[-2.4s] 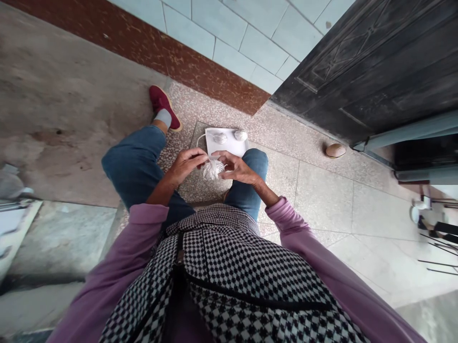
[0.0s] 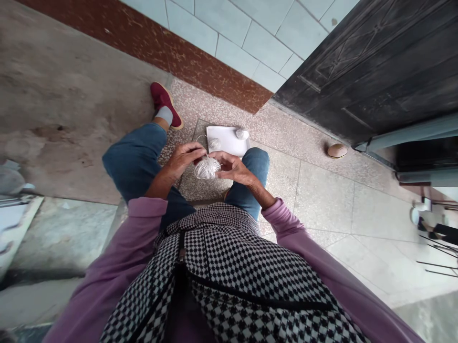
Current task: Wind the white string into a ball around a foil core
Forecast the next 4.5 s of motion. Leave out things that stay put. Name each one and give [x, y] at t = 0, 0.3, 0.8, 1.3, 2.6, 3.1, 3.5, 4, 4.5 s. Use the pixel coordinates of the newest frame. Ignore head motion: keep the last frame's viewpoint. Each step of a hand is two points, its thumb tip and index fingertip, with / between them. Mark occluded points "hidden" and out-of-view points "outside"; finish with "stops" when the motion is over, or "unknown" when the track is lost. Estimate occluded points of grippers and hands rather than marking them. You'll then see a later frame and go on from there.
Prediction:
large white string ball: [208, 169] [212, 147] [223, 158] [221, 156] [214, 160] [205, 165] [184, 154] [175, 150] [177, 159]
left hand: [208, 150]/[199, 155] [213, 158]/[204, 165] [215, 161]/[210, 161] [222, 157]/[215, 159] [212, 149]/[208, 157] [207, 172]/[201, 157] [179, 155]/[185, 148] [169, 149]/[174, 142] [177, 160]/[172, 147]
right hand: [208, 178]/[206, 160] [208, 153]/[214, 140] [222, 168]/[218, 154] [221, 165]/[223, 149] [210, 170]/[214, 153] [210, 159]/[205, 150] [205, 158]/[203, 147] [204, 174]/[202, 181] [215, 173]/[210, 171]

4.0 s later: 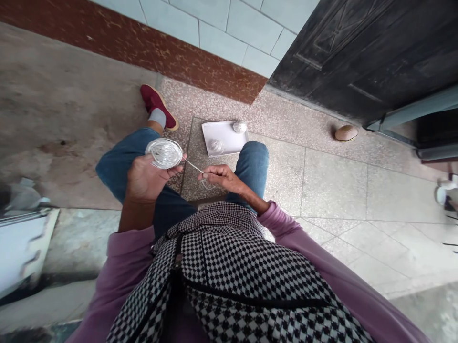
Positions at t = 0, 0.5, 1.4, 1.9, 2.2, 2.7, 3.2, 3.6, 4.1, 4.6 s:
large white string ball: [165, 153] [169, 162] [190, 160] [193, 161] [194, 159] [200, 160] [208, 160] [198, 154] [211, 175] [215, 173]
left hand: [157, 153]/[164, 145] [168, 163]/[163, 150] [195, 174]/[174, 156] [203, 173]/[184, 154] [202, 173]/[183, 149] [203, 172]/[192, 152] [210, 167]/[197, 150] [206, 162]/[192, 147] [211, 186]/[209, 164] [216, 185]/[207, 166]
right hand: [197, 175]/[198, 182] [212, 171]/[207, 170] [188, 177]/[196, 161] [191, 169]/[199, 157] [191, 166]/[203, 156] [214, 156]/[215, 164] [220, 145]/[216, 154] [199, 178]/[202, 183] [205, 148]/[215, 161] [207, 148]/[215, 159]

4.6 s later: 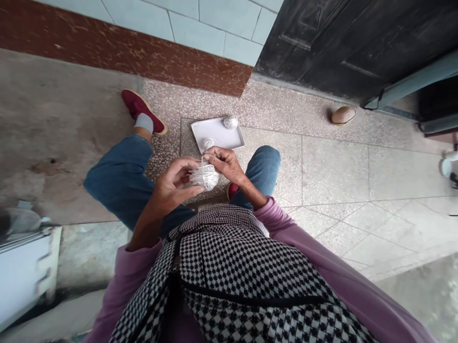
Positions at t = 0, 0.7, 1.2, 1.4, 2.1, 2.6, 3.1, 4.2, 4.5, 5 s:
large white string ball: [205, 176] [202, 179] [189, 163] [187, 162] [191, 163] [193, 161] [190, 160] [185, 162] [196, 177] [160, 178]
left hand: [206, 189]/[196, 171] [203, 189]/[199, 170] [193, 174]/[180, 152] [195, 172]/[181, 153] [192, 171]/[185, 153] [193, 170]/[188, 150] [197, 166]/[182, 150] [193, 169]/[179, 154] [199, 179]/[197, 169] [125, 173]/[161, 156]
right hand: [193, 153]/[205, 162] [198, 160]/[207, 167] [184, 174]/[200, 185] [183, 186]/[200, 191] [187, 168]/[195, 166] [185, 166]/[188, 166] [187, 178]/[194, 180] [186, 190]/[199, 197] [186, 166]/[202, 171] [203, 166]/[207, 173]

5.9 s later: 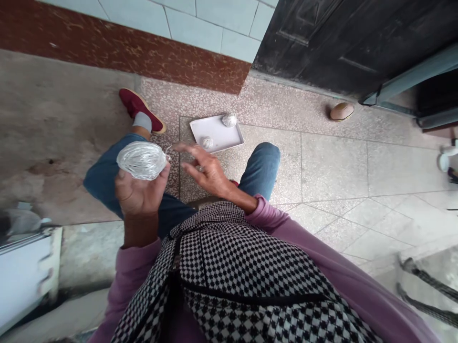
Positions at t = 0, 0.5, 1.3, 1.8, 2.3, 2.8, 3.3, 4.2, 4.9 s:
large white string ball: [142, 160] [146, 159] [148, 170] [154, 166] [182, 162] [184, 167] [204, 185] [202, 179] [22, 175]
left hand: [116, 159]/[138, 157] [127, 161]/[145, 154] [128, 171]/[142, 167] [138, 168]/[146, 167] [193, 170]/[177, 153] [185, 169]/[179, 156] [202, 191]/[198, 175] [204, 188]/[200, 167] [29, 176]/[46, 169]
right hand: [177, 165]/[167, 154] [164, 162]/[171, 161] [178, 160]/[174, 156] [163, 163]/[171, 165] [185, 183]/[197, 182] [185, 169]/[200, 180] [191, 169]/[204, 176] [186, 158]/[206, 167] [238, 141]/[248, 147]

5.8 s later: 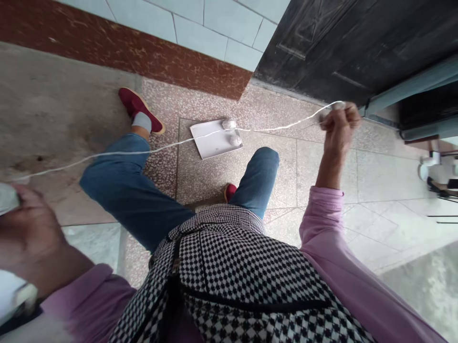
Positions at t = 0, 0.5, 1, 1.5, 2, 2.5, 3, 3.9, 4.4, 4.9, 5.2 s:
large white string ball: [126, 163] [161, 161] [187, 170] [188, 169] [190, 169] [198, 175] [189, 166] [191, 170] [187, 170] [176, 166] [174, 166]
right hand: [328, 100]/[326, 117] [196, 152]/[193, 149] [181, 166]/[193, 173] [184, 159]/[201, 171] [184, 164]/[199, 170] [185, 154]/[202, 164] [179, 155]/[198, 167] [182, 161]/[201, 173] [182, 172]/[200, 179] [184, 168]/[198, 180] [176, 187]/[197, 191]

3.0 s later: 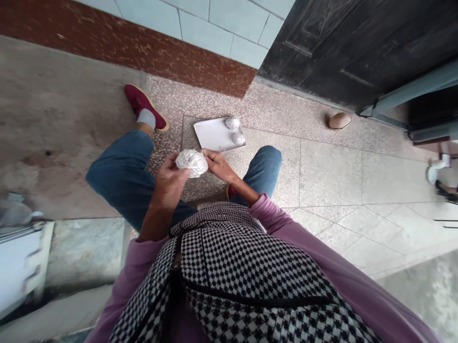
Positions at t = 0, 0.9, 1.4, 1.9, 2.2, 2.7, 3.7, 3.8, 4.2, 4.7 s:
large white string ball: [192, 163] [194, 167] [189, 167] [179, 163] [178, 163] [188, 172] [184, 167] [175, 161] [191, 172] [184, 168]
left hand: [193, 169]/[182, 156] [198, 177]/[190, 157] [200, 175]/[185, 159] [185, 170]/[176, 156] [187, 170]/[168, 157] [191, 182]/[186, 160] [186, 176]/[181, 157] [181, 170]/[170, 153] [199, 180]/[187, 164] [184, 176]/[178, 158]
right hand: [183, 151]/[201, 165] [186, 158]/[204, 170] [185, 168]/[202, 177] [187, 165]/[201, 177] [179, 184]/[199, 188] [186, 157]/[204, 171] [181, 163]/[202, 174] [181, 173]/[202, 182] [185, 161]/[201, 173] [184, 166]/[201, 176]

